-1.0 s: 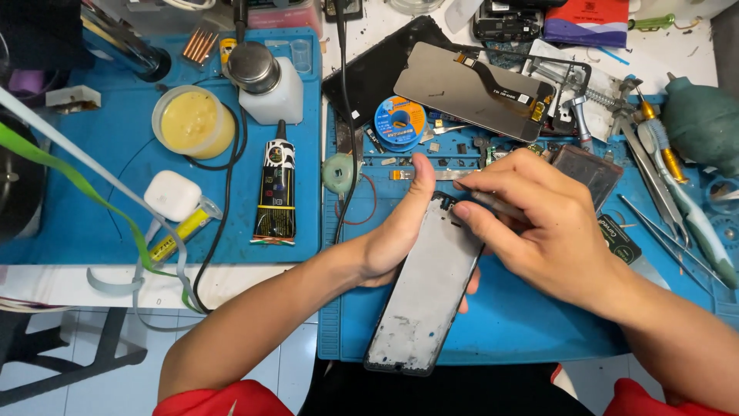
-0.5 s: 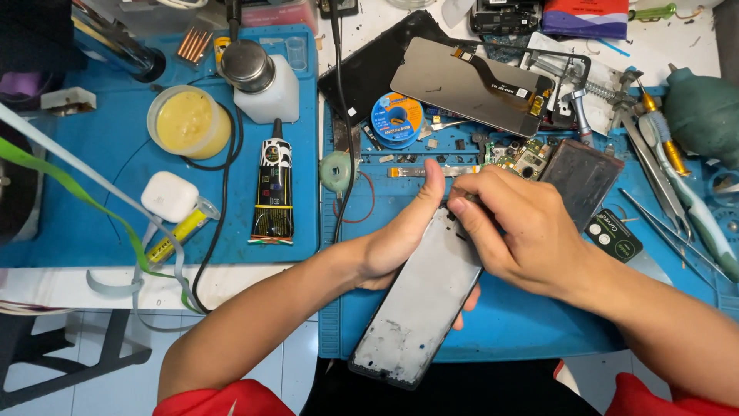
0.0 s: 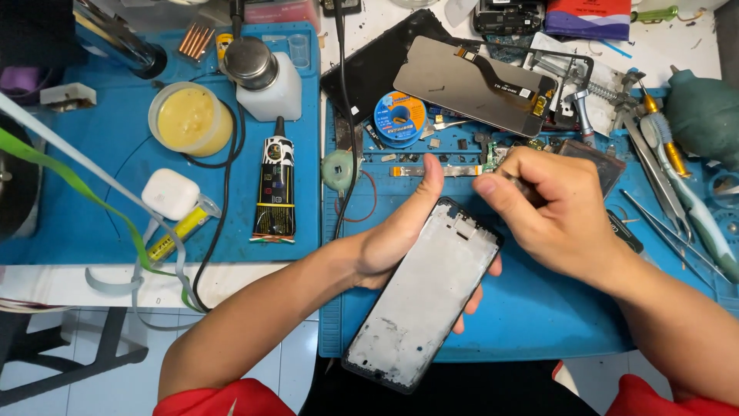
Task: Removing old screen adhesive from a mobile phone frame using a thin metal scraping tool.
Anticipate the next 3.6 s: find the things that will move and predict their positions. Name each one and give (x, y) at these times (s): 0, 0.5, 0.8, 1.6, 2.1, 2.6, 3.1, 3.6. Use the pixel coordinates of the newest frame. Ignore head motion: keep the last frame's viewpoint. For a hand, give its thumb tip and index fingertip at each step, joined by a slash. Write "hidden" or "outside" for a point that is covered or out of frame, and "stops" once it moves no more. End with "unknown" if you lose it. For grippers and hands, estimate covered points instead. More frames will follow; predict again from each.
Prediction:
black phone frame with gray inner plate: (423, 295) (422, 283) (426, 282) (426, 288) (429, 295) (434, 260) (437, 242) (441, 239)
thin metal scraping tool: (525, 190) hidden hidden (517, 214) (544, 204) (570, 194) (530, 219) (519, 216)
left hand: (429, 155)/(491, 279) (422, 153)/(484, 263) (425, 161)/(481, 262) (420, 161)/(487, 264) (440, 177)/(497, 276) (369, 142)/(496, 221) (363, 153)/(486, 185) (371, 168)/(479, 179)
right hand: (482, 179)/(499, 200) (490, 217)/(449, 188) (488, 218)/(446, 185) (476, 206)/(455, 180) (468, 205)/(463, 207) (558, 152)/(513, 170) (505, 186)/(473, 165) (493, 186)/(465, 152)

